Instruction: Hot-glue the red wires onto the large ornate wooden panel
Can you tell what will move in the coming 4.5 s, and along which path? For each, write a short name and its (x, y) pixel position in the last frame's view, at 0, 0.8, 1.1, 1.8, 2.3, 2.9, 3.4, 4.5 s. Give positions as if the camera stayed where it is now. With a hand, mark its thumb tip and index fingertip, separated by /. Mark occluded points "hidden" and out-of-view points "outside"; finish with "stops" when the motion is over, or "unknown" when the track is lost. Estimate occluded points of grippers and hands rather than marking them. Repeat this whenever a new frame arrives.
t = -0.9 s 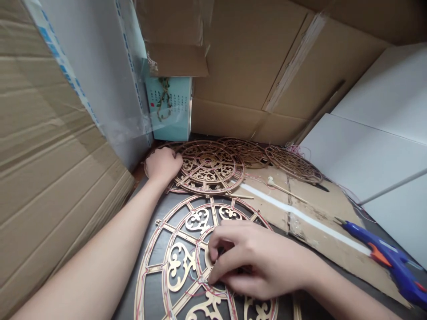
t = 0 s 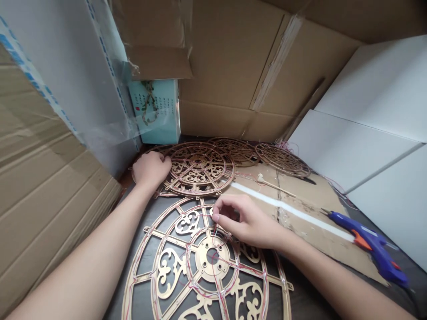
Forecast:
thin red wires: (215, 244) (214, 244) (213, 259) (208, 257) (213, 243) (210, 264) (216, 241) (209, 261)
right hand: (215, 221)/(216, 222) (216, 231)/(212, 225) (223, 267)/(215, 265) (210, 258)/(213, 257) (214, 233)/(215, 222) (221, 270)/(214, 274) (224, 216)/(219, 216) (209, 273)/(226, 276)

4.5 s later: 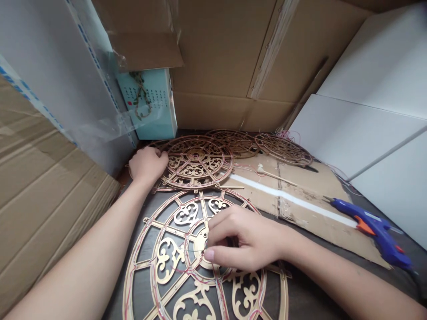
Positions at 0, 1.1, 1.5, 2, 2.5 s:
blue hot glue gun: (372, 224) (372, 224) (372, 224) (372, 224) (381, 226)
thin red wires: (208, 252) (214, 233) (208, 265) (208, 265) hidden
left hand: (167, 154)/(163, 161) (161, 150)/(160, 158) (173, 143)/(165, 168) (187, 280)/(182, 246) (202, 289)/(212, 279)
right hand: (207, 264)/(225, 267) (217, 207)/(228, 216) (240, 173)/(249, 185) (247, 166)/(261, 181) (368, 217)/(380, 230)

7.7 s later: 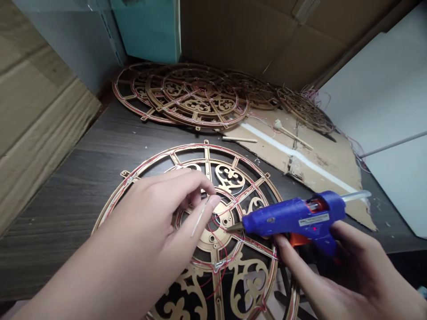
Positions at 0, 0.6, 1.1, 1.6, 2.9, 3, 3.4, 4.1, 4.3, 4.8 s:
blue hot glue gun: (307, 220) (303, 217) (306, 216) (318, 215) (339, 179) (341, 179) (345, 179) (311, 171) (310, 173) (302, 177)
thin red wires: (213, 227) (214, 210) (214, 210) (214, 210) (221, 202) (222, 201) (218, 201) (218, 203) (218, 201) (218, 199)
left hand: (218, 199)/(216, 208) (194, 214)/(204, 209) unknown
right hand: (285, 241)/(313, 215) (293, 234)/(321, 217) (291, 230)/(323, 218) (305, 234)/(336, 223) (333, 188)/(340, 188) (333, 188)/(340, 188) (337, 188)/(346, 188) (302, 190)/(318, 174) (300, 189)/(318, 174) (296, 195)/(315, 181)

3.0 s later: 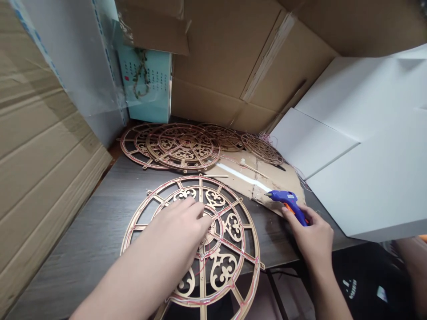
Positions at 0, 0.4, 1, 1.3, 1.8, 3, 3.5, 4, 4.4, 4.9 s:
blue hot glue gun: (288, 200) (290, 200) (262, 198) (261, 198) (256, 202) (246, 203) stops
thin red wires: (207, 227) (205, 228) (205, 229) (204, 227) (204, 226) (200, 225) stops
left hand: (198, 228)/(204, 237) (189, 231)/(207, 231) (201, 219)/(201, 229) (204, 218)/(205, 228) (198, 219)/(206, 228) (195, 219)/(202, 225) (193, 219)/(202, 218) stops
right hand: (283, 208)/(292, 207) (285, 207)/(294, 206) (257, 211)/(267, 199) (257, 210)/(266, 199) (254, 215)/(264, 204) (245, 217)/(255, 203) (246, 219)/(253, 205) stops

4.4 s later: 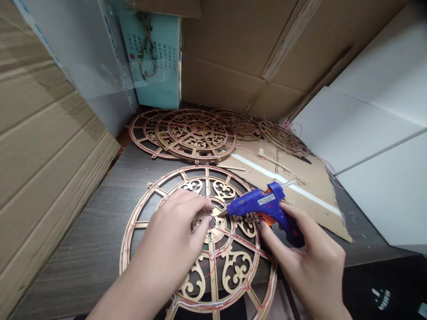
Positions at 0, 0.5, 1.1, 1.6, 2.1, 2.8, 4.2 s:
right hand: (268, 223)/(277, 208) (268, 222)/(276, 207) (269, 222)/(278, 207) (272, 222)/(280, 208) (271, 221)/(280, 207) (273, 223)/(282, 213) (276, 226)/(283, 216)

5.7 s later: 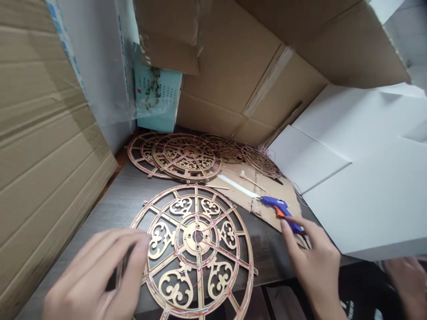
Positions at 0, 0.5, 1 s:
right hand: (284, 226)/(288, 221) (271, 260)/(262, 252) (264, 281)/(261, 257)

